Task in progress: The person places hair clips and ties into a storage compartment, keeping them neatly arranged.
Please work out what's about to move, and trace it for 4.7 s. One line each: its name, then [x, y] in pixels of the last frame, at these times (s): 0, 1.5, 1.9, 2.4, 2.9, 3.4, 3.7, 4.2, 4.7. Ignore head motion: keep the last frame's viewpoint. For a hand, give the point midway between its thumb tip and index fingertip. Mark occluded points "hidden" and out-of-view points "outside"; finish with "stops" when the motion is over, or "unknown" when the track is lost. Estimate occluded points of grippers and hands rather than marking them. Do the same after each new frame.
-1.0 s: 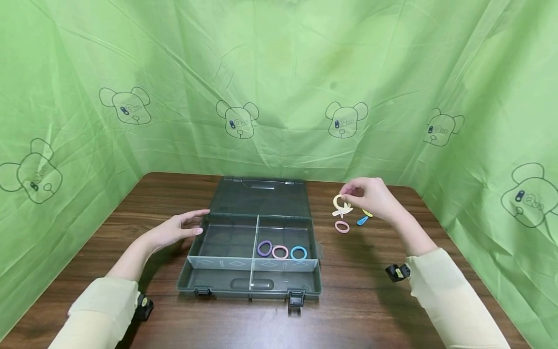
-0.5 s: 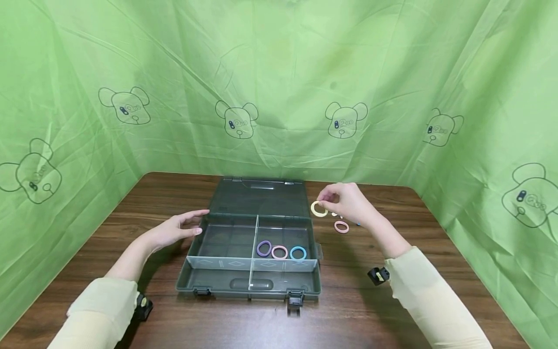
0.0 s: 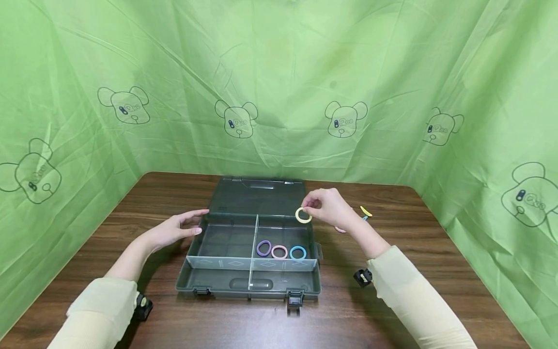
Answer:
yellow hair tie: [303, 215] [280, 234] [274, 234] [269, 235] stops
right hand: [302, 210] [277, 228] [273, 232] [272, 234] [272, 235] [271, 236] stops

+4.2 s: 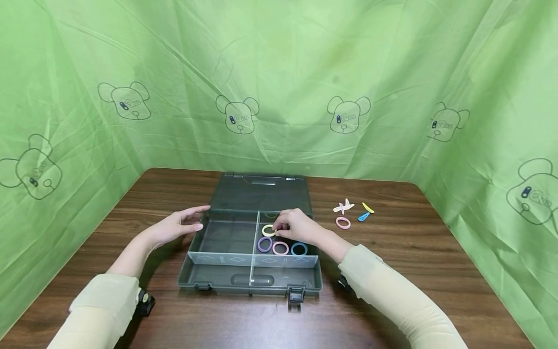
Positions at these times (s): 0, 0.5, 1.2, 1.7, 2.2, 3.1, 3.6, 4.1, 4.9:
right hand: [273, 234] [273, 237] [286, 231] [314, 223] [337, 220] [348, 219] stops

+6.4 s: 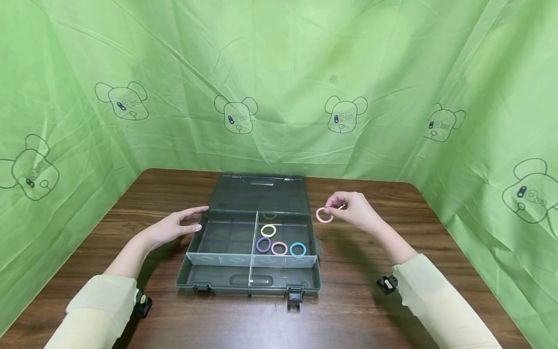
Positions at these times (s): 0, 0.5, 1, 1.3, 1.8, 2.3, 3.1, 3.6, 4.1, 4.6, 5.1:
pink hair tie: [324, 214] [308, 219] [292, 227] [286, 232] stops
right hand: [326, 211] [310, 216] [293, 223] [286, 228] [283, 230] [284, 230] [293, 225] [316, 219] [341, 213] [358, 211] [365, 212]

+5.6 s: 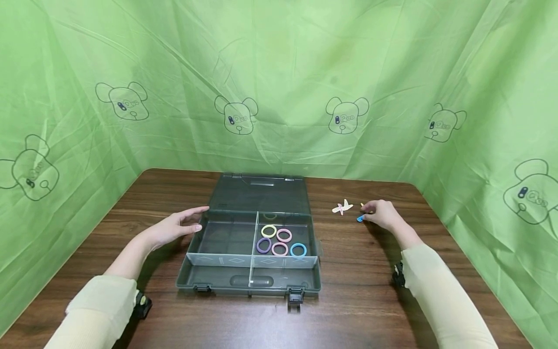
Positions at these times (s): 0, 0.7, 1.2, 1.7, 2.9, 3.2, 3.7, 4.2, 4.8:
blue hair clip: [361, 218] [361, 216] [362, 218] [362, 217] [334, 203] [320, 201] [293, 194] [264, 198] [235, 210]
right hand: [363, 215] [365, 218] [366, 219] [365, 218] [337, 206] [324, 202] [295, 196] [266, 200] [237, 213]

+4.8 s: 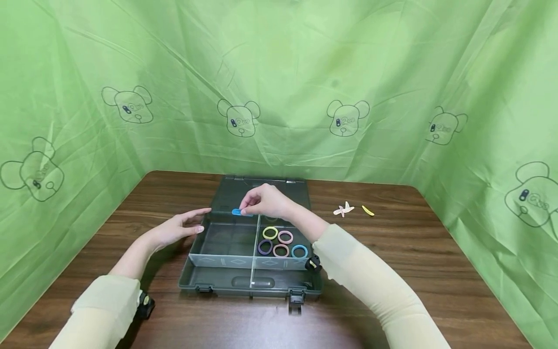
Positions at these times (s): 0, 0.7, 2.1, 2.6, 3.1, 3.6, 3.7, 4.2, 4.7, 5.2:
blue hair clip: [237, 211] [223, 229] [210, 248] [211, 249] stops
right hand: [239, 214] [223, 230] [211, 249] [210, 251] [214, 244] [215, 249] [215, 250] [214, 250] [226, 243] [258, 238]

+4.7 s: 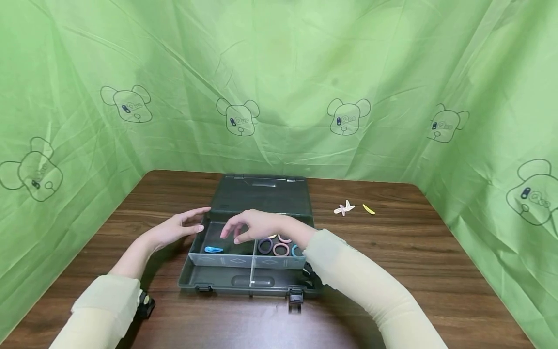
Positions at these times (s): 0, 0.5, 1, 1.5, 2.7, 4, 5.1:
right hand: [225, 242] [257, 238] [301, 223] [340, 209] [371, 207] [371, 213] [369, 212]

